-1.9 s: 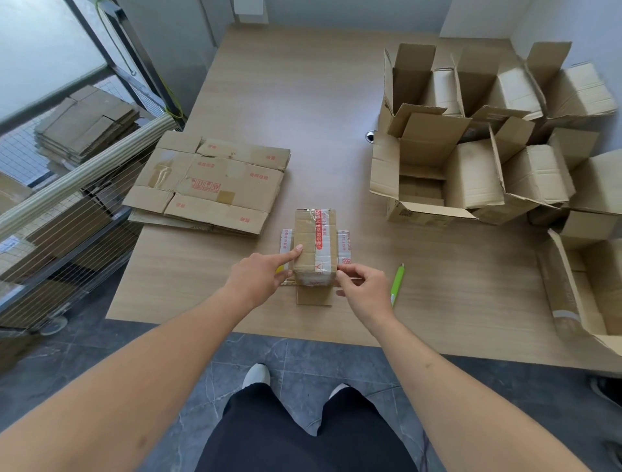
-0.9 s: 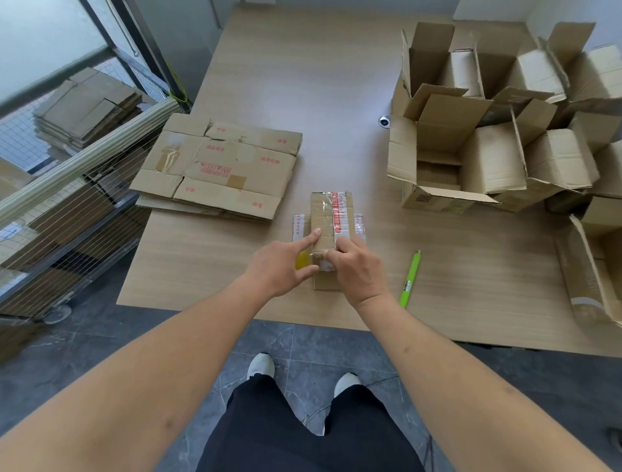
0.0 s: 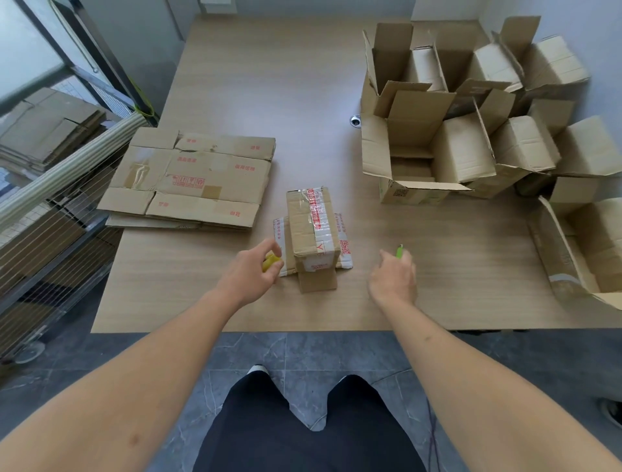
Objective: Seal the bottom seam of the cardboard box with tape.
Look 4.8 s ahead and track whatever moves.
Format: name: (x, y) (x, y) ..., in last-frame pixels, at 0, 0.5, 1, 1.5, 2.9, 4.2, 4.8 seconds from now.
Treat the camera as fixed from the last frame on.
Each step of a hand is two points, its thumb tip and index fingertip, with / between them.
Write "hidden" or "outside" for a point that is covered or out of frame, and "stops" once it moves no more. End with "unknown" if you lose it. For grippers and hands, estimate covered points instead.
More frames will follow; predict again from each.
small cardboard box with red-and-white tape: (313, 236) (313, 236) (313, 236) (313, 236) (303, 223) (325, 231) (321, 226)
yellow tape roll: (270, 261) (270, 267) (270, 265) (269, 263) (267, 258) (258, 235) (272, 251)
green utility knife: (399, 263) (371, 290) (330, 264) (290, 263) (385, 255) stops
left hand: (281, 263)/(278, 259) (282, 261)/(278, 264) (282, 258)/(279, 262) (280, 257)/(278, 261) (277, 254)/(274, 256) (260, 222)/(260, 225) (276, 240)/(277, 243)
right hand: (383, 267)/(381, 256) (371, 284)/(380, 275) (329, 268)/(327, 273) (293, 270)/(295, 276) (283, 248)/(304, 229) (310, 262)/(304, 236) (284, 238)/(286, 238)

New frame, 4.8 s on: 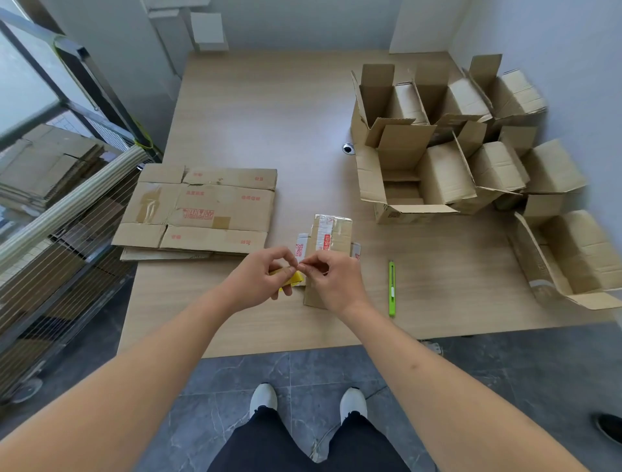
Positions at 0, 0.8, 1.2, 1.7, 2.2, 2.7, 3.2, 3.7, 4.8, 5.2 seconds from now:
yellow tape roll: (291, 279) (292, 270) (299, 267) (301, 267) (302, 269) (312, 275) (294, 277) (298, 273) (294, 278) (293, 279)
green utility knife: (392, 288) (392, 288) (392, 288) (392, 288) (392, 288) (392, 288) (392, 288) (394, 273) (333, 286) (320, 292)
left hand: (293, 269)/(295, 272) (313, 276)/(316, 247) (315, 271)/(320, 247) (311, 270)/(320, 249) (315, 273)/(319, 250) (326, 276)/(325, 253) (303, 280)/(307, 247) (307, 272)/(307, 264) (304, 271)/(304, 274) (305, 273)/(304, 277)
right hand: (301, 267)/(302, 267) (351, 276)/(350, 279) (351, 276)/(351, 279) (350, 279)/(351, 278) (348, 283)/(349, 279) (348, 280)/(346, 279) (335, 278)/(337, 282) (381, 282)/(380, 268) (330, 289)/(332, 298) (317, 295)/(321, 306)

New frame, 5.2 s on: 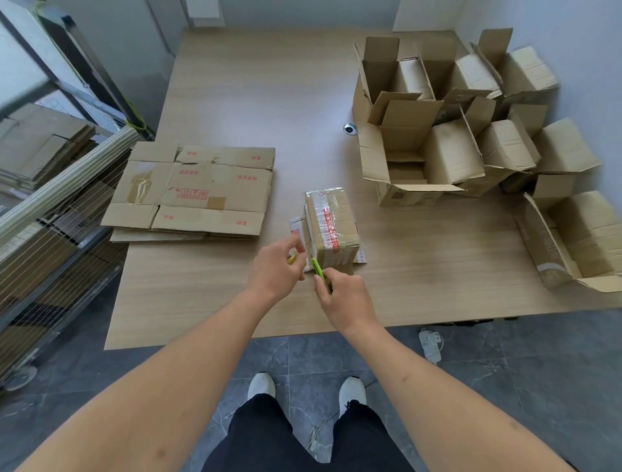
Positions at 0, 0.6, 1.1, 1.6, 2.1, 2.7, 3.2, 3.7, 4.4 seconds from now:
small cardboard box with red-and-white tape: (330, 229) (330, 229) (330, 229) (326, 237) (327, 227) (326, 221) (324, 218) (312, 209) (312, 209)
yellow tape roll: (292, 259) (291, 258) (293, 257) (293, 259) (289, 256) (291, 257) (280, 263) (273, 259) (266, 251)
green utility knife: (320, 272) (379, 287) (378, 263) (375, 262) stops
left hand: (304, 252)/(303, 256) (303, 252)/(304, 256) (303, 253)/(306, 255) (299, 252)/(299, 256) (299, 253)/(300, 256) (300, 256)/(299, 258) (281, 250)/(280, 254) (280, 236)/(278, 241) (270, 225)/(268, 228)
right hand: (317, 275)/(320, 287) (378, 285)/(382, 284) (376, 268)/(379, 260) (340, 240)/(331, 235) (331, 254)/(323, 222) (313, 250)/(322, 224) (309, 237)/(320, 226) (288, 241)/(285, 237) (283, 231)/(280, 224)

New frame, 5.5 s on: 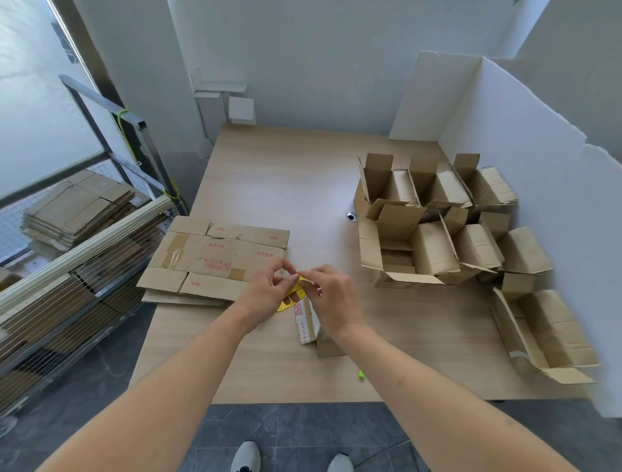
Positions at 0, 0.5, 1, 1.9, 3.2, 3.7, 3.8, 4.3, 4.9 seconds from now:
small cardboard box with red-and-white tape: (323, 319) (323, 319) (323, 319) (329, 299) (339, 299) (338, 307) (342, 304) (338, 303) (336, 303)
yellow tape roll: (292, 296) (291, 309) (290, 300) (276, 327) (286, 336) stops
left hand: (298, 274)/(295, 279) (294, 288)/(291, 292) (291, 294)/(294, 288) (277, 347)/(286, 321) (320, 337)/(325, 319) (313, 306)/(328, 287) (314, 309)/(328, 289) (312, 330)/(318, 305) (318, 337)/(323, 318)
right hand: (303, 281)/(298, 274) (300, 286)/(297, 289) (304, 296)/(302, 295) (328, 341)/(323, 320) (344, 319)/(356, 310) (352, 312)/(355, 292) (361, 308)/(359, 289) (357, 323)/(349, 293) (323, 343)/(344, 291)

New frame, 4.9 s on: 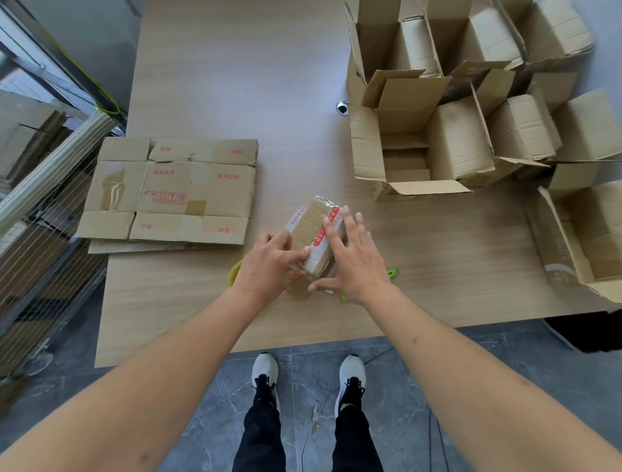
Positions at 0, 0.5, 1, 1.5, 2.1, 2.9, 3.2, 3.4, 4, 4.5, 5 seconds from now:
small cardboard box with red-and-white tape: (313, 241) (313, 244) (312, 242) (316, 229) (305, 227) (318, 240) (314, 238) (316, 239) (412, 274) (539, 285) (511, 244)
left hand: (302, 277)/(307, 254) (294, 284)/(303, 247) (280, 281)/(294, 230) (264, 256)/(264, 222) (286, 247)/(268, 226) (288, 254)/(281, 231) (285, 253)/(279, 232) (284, 240)/(280, 212) (394, 257)/(396, 214) (554, 288)/(546, 239) (513, 251)/(505, 217)
right hand: (308, 286)/(331, 216) (344, 272)/(317, 226) (305, 277)/(318, 226) (302, 250)/(330, 219) (320, 261)/(331, 241) (318, 258)/(360, 232) (329, 261)/(354, 233) (334, 258)/(356, 233) (455, 307)/(482, 270) (605, 320)/outside (569, 256)/(578, 223)

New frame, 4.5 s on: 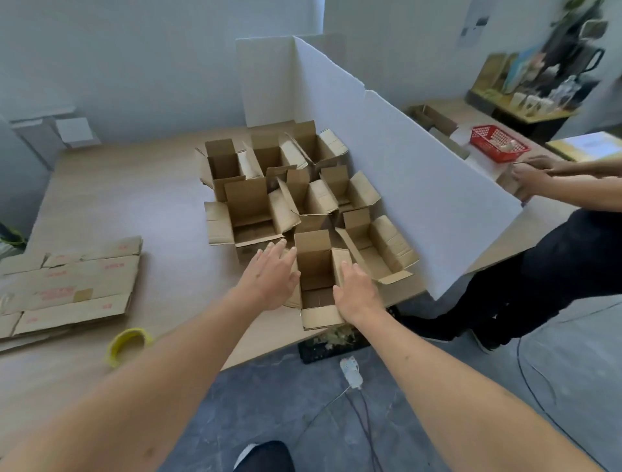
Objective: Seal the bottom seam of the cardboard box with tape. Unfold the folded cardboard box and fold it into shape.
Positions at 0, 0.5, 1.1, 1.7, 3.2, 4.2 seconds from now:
small cardboard box with red-and-white tape: (318, 278) (322, 263) stops
left hand: (296, 269)/(292, 246) (307, 264)/(303, 246) (317, 270)/(310, 249) (322, 245)/(311, 225) (33, 291)/(26, 273) (28, 286)/outside
right hand: (337, 283)/(344, 259) (338, 259)/(340, 240) (339, 266)/(341, 244) (333, 239)/(330, 223) (76, 276)/(86, 265) (99, 269)/(133, 255)

